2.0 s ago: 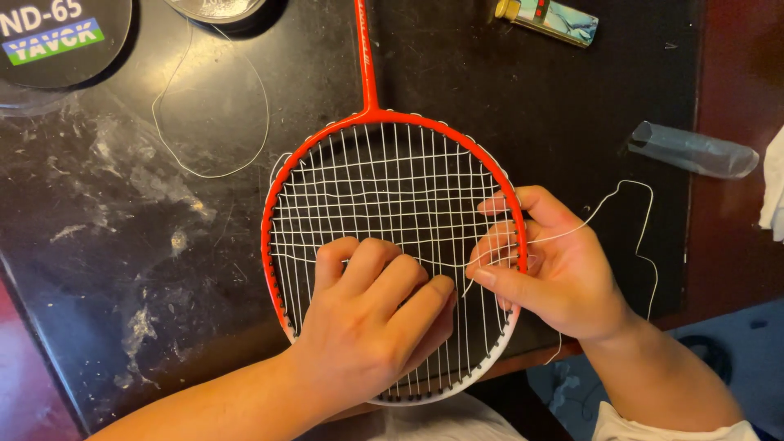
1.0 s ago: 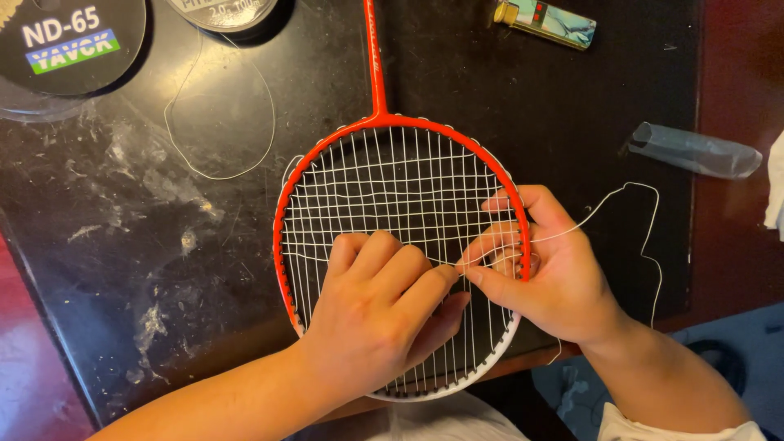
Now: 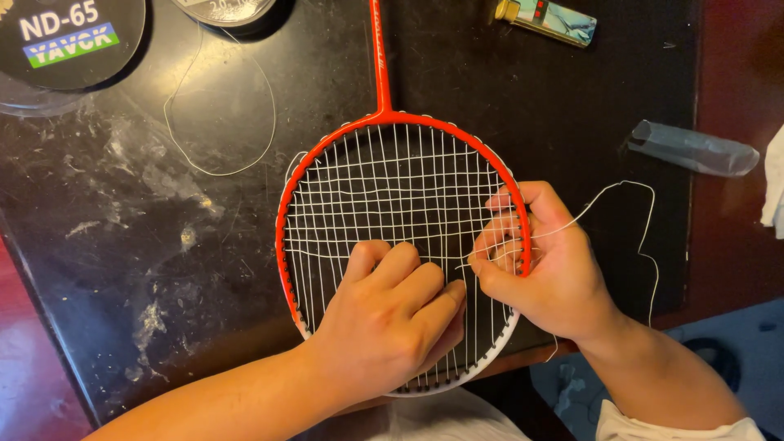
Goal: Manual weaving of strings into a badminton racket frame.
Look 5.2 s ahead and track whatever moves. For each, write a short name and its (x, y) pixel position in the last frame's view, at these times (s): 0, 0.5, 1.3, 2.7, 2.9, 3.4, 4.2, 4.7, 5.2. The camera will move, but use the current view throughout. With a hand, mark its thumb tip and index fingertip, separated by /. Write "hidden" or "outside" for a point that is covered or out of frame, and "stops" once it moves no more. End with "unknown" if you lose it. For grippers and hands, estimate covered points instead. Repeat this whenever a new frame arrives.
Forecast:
red and white badminton racket: (401, 230) (400, 231) (411, 236) (417, 231) (416, 230) (417, 234) (408, 241) (402, 234) (408, 232)
white racket string: (572, 222) (570, 220) (569, 218) (563, 216) (559, 214) (564, 215) (561, 239) (581, 211) (584, 208)
left hand: (455, 321)/(458, 286) (454, 293)/(452, 269) (444, 315)/(438, 299) (461, 285)/(445, 255) (463, 287)/(448, 248) (429, 303)/(419, 288) (419, 299)/(404, 288) (412, 290)/(407, 273) (424, 291)/(396, 291)
right hand: (476, 264)/(494, 207) (480, 271)/(492, 209) (474, 285)/(494, 211) (487, 269)/(502, 203) (487, 270)/(501, 201) (484, 277)/(496, 202) (529, 373)/(523, 318) (451, 273)/(445, 264) (463, 266)/(471, 260)

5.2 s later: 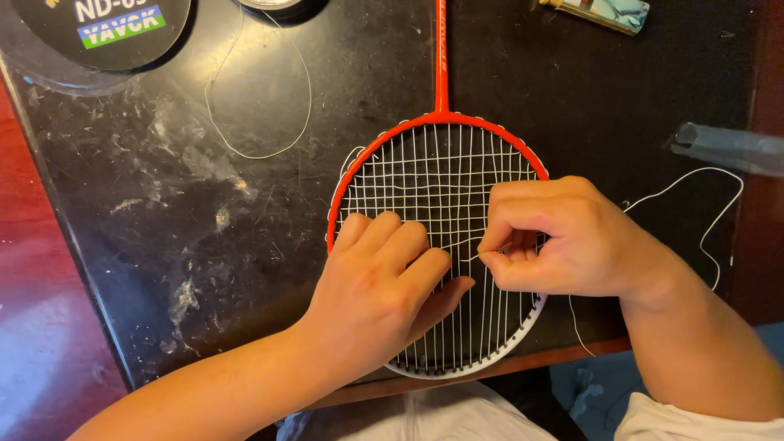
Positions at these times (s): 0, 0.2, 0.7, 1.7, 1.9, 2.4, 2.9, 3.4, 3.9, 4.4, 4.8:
white racket string: (631, 207) (630, 208) (626, 208) (620, 203) (619, 200) (622, 202) (619, 216) (623, 215) (619, 213) (603, 223) (600, 220)
left hand: (454, 283)/(427, 281) (447, 277)/(425, 274) (451, 277)/(446, 260) (450, 269)/(455, 249) (443, 266)/(447, 252) (443, 263)/(444, 247) (435, 268)/(439, 256) (423, 280)/(415, 266) (418, 267)/(406, 250) (434, 283)/(432, 258) (431, 277)/(422, 273)
right hand: (495, 260)/(504, 254) (494, 262)/(502, 255) (486, 257)/(498, 249) (487, 257)/(503, 248) (488, 256)/(502, 246) (487, 259)/(485, 242) (470, 272)/(465, 248) (476, 269)/(461, 256) (474, 268)/(465, 256) (473, 261)/(481, 257) (470, 258)/(479, 253)

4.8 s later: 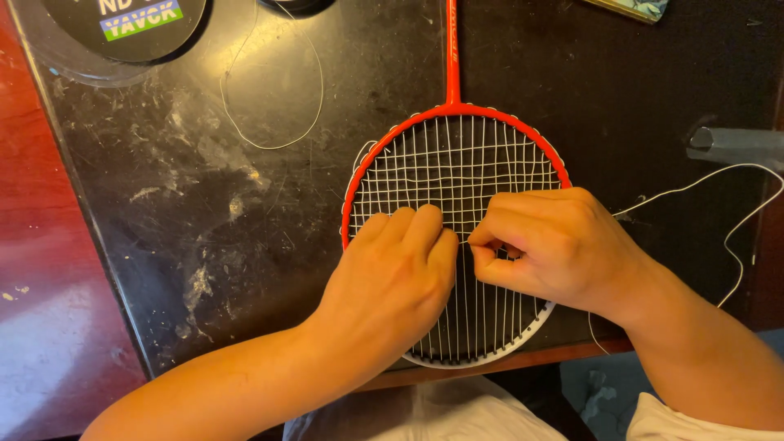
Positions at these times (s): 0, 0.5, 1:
left hand: (444, 268)/(434, 264) (437, 271)/(429, 252) (415, 268)/(413, 251)
right hand: (484, 250)/(493, 244) (470, 265)/(463, 236) (468, 266)/(458, 252)

